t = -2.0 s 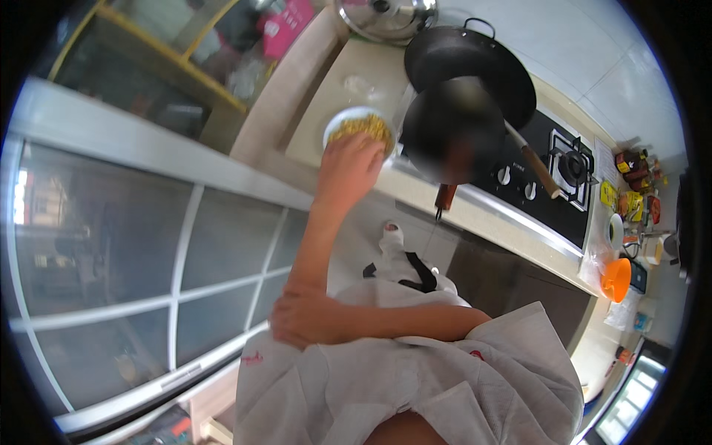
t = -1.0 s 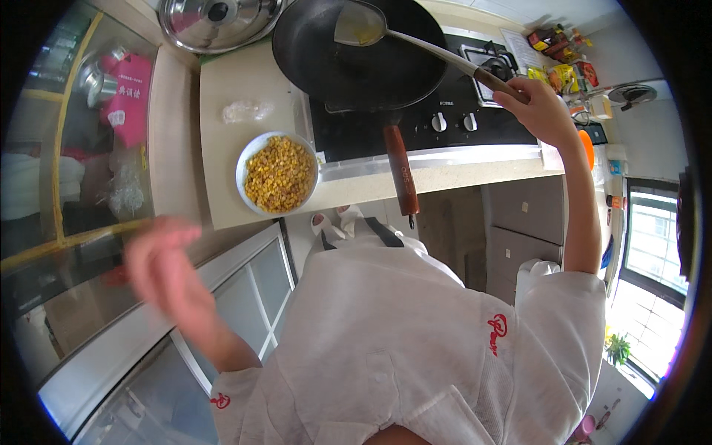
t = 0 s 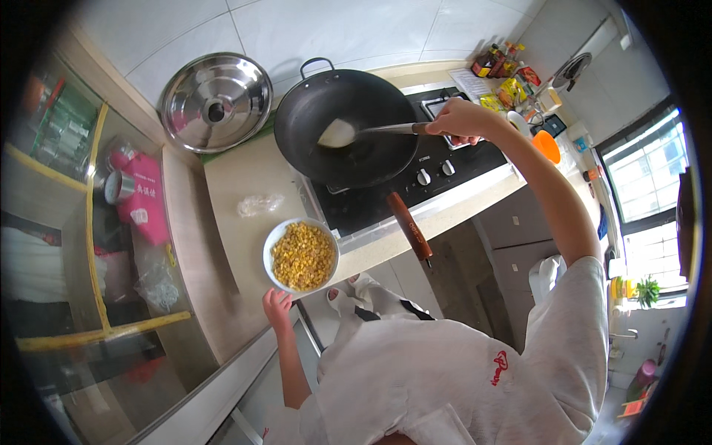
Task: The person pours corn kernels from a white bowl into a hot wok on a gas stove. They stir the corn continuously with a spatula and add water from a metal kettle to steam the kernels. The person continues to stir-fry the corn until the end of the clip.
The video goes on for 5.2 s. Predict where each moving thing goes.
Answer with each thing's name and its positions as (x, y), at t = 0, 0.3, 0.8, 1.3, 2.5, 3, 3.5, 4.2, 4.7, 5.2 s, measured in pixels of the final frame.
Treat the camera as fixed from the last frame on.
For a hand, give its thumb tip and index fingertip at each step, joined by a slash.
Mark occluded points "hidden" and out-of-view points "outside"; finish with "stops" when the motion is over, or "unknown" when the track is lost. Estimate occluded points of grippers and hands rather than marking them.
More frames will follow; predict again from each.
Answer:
metal spatula with wooden handle: (392, 129) (406, 149) (390, 155) stops
black wok with wooden handle: (346, 128) (346, 128) (346, 128) (346, 128) (353, 131) (352, 133) (352, 134) (353, 139) (352, 138) (359, 143)
left hand: (272, 290)/(272, 287) (272, 298)/(274, 293) (371, 264)/(375, 260) (412, 224)/(415, 226) (420, 223)/(415, 230) (421, 224)/(416, 227) (421, 223)/(416, 228) (422, 222)/(418, 226) (427, 225)/(418, 226) (428, 224)/(420, 225)
right hand: (433, 129)/(445, 139) (440, 157)/(464, 170) (436, 163)/(434, 173) (412, 173)/(415, 190) (419, 178)/(424, 180) (420, 179)/(424, 179) (423, 180)/(423, 180) (431, 177)/(427, 173) stops

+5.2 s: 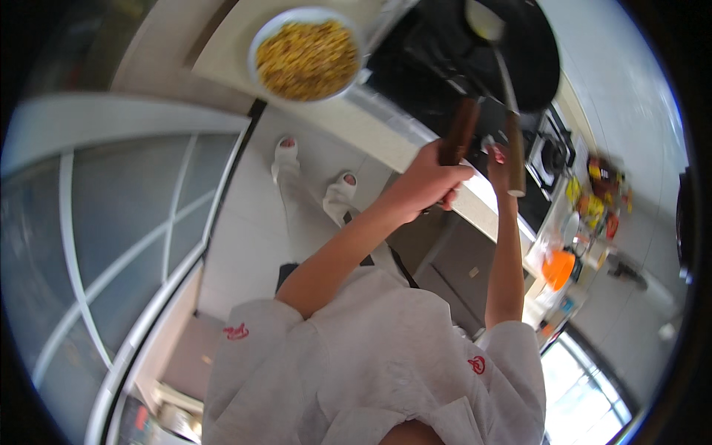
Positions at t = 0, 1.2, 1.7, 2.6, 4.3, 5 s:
white bowl: (306, 56) (306, 56) (306, 54) outside outside outside
metal spatula with wooden handle: (507, 87) (507, 87) (507, 87) (517, 92) (558, 134) (535, 136)
black wok with wooden handle: (489, 44) (491, 30) stops
yellow corn kernels: (307, 59) (307, 59) (308, 59) outside outside (505, 21)
left hand: (472, 174)/(460, 165) (274, 91)/(272, 94) (278, 28)/(277, 34) outside outside outside
right hand: (489, 146)/(493, 145) (385, 248)/(377, 242) (316, 85)/(337, 96) (521, 138)/(506, 164) (559, 203)/(540, 211) (535, 195)/(515, 203)

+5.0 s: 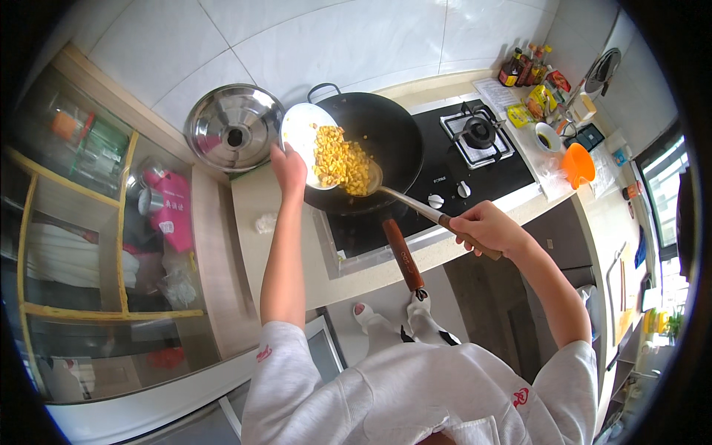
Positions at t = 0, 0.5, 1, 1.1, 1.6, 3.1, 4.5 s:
white bowl: (311, 146) (306, 132) (296, 128) (290, 132) (288, 155) (285, 140) (285, 124)
metal spatula with wooden handle: (412, 204) (409, 206) (406, 177) (406, 163) (425, 162) (372, 152) (390, 129)
left hand: (286, 141)/(284, 137) (287, 136)/(279, 115) (276, 139)/(265, 113) (263, 140)/(251, 121) (252, 151)/(254, 145) (244, 127)/(253, 125) (246, 119)/(249, 112)
right hand: (450, 223)/(452, 235) (442, 224)/(446, 242) (456, 217)/(452, 201) (459, 210)/(455, 193) (476, 197)/(471, 207) (461, 202)/(452, 169) (470, 168)/(464, 148)

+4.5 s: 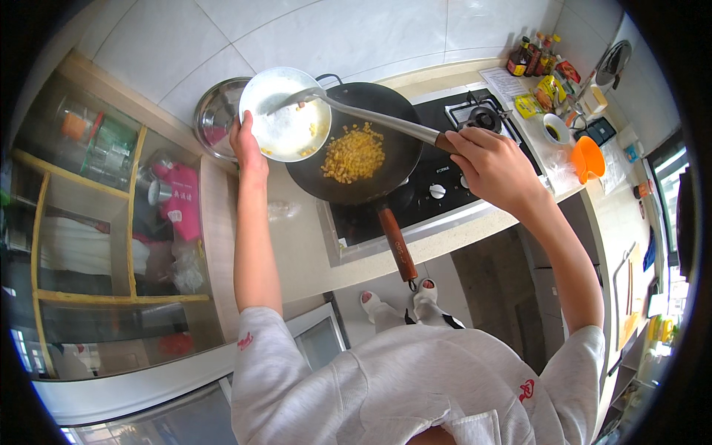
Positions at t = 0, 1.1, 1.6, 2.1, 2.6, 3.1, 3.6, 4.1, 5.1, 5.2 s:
white bowl: (285, 115) (289, 107) (284, 112) (281, 119) (279, 119) (280, 117) (281, 117) (285, 115) (274, 133) (271, 136)
metal spatula with wooden handle: (380, 119) (387, 107) (395, 113) (391, 117) (397, 112) (372, 130) (409, 132) (378, 137) (367, 129) (372, 136)
left hand: (246, 111)/(250, 104) (251, 106)/(254, 100) (249, 109)/(251, 101) (246, 116)/(248, 108) (244, 116)/(244, 109) (241, 113)/(243, 107) (241, 113)/(244, 106) (246, 111)/(249, 105) (238, 135)/(238, 128) (236, 139)/(237, 132)
right hand: (461, 158)/(455, 137) (479, 146)/(458, 117) (484, 150)/(465, 120) (481, 153)/(462, 126) (485, 154)/(467, 126) (464, 165)/(445, 145) (496, 167)/(475, 141) (473, 173)/(452, 146) (446, 170)/(436, 139) (451, 175)/(441, 144)

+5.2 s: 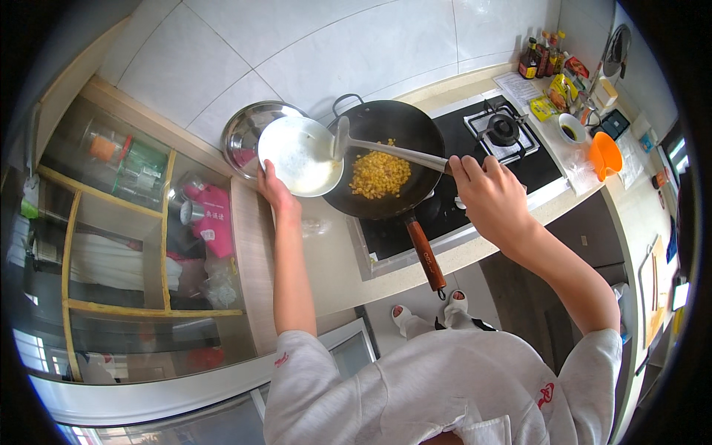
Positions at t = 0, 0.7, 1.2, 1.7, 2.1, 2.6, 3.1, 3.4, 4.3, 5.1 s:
white bowl: (300, 156) (310, 153) (278, 177) (307, 269) (313, 261) stops
metal spatula with wooden handle: (396, 152) (394, 148) (454, 140) (435, 162) (401, 159) (439, 136) (420, 120) (439, 133) (412, 154) (414, 159)
yellow corn kernels: (380, 175) (380, 175) (380, 175) (380, 175) (363, 171) (376, 169) (373, 172) (370, 171) (366, 173) (368, 164)
left hand: (267, 160)/(268, 153) (278, 162)/(279, 156) (245, 202)/(252, 188) (288, 284)/(291, 277) (297, 273)/(300, 270) (317, 278)/(312, 275) (440, 260)/(436, 262) (444, 260)/(438, 262) (451, 258)/(442, 264) (449, 259)/(441, 267)
right hand: (473, 185)/(461, 156) (461, 193)/(453, 163) (500, 166)/(502, 162) (460, 149)/(472, 155) (449, 175)/(461, 179) (467, 119)/(479, 124) (451, 102)/(447, 99) (463, 98)/(479, 98) (448, 142)/(470, 145) (452, 159)/(472, 166)

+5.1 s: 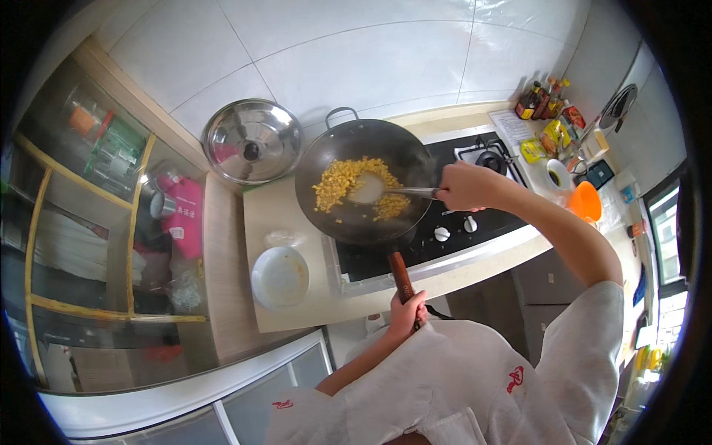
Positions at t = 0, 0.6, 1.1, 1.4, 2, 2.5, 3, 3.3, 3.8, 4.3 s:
metal spatula with wooden handle: (409, 191) (373, 157) (382, 165) (350, 162) (434, 154) (423, 161) (408, 152) (419, 154) (405, 195) (428, 208)
yellow corn kernels: (354, 184) (365, 187) (372, 195) (373, 191) (372, 190) (358, 192) (357, 189) (349, 194) stops
right hand: (448, 198)/(465, 208) (409, 152)/(433, 160) (414, 152)/(437, 153) (376, 143)/(387, 138) (441, 125)/(451, 126) (461, 136)/(466, 140) (446, 139)/(439, 135) (456, 128)/(454, 130) (440, 169)/(449, 177) (475, 217)/(467, 214)

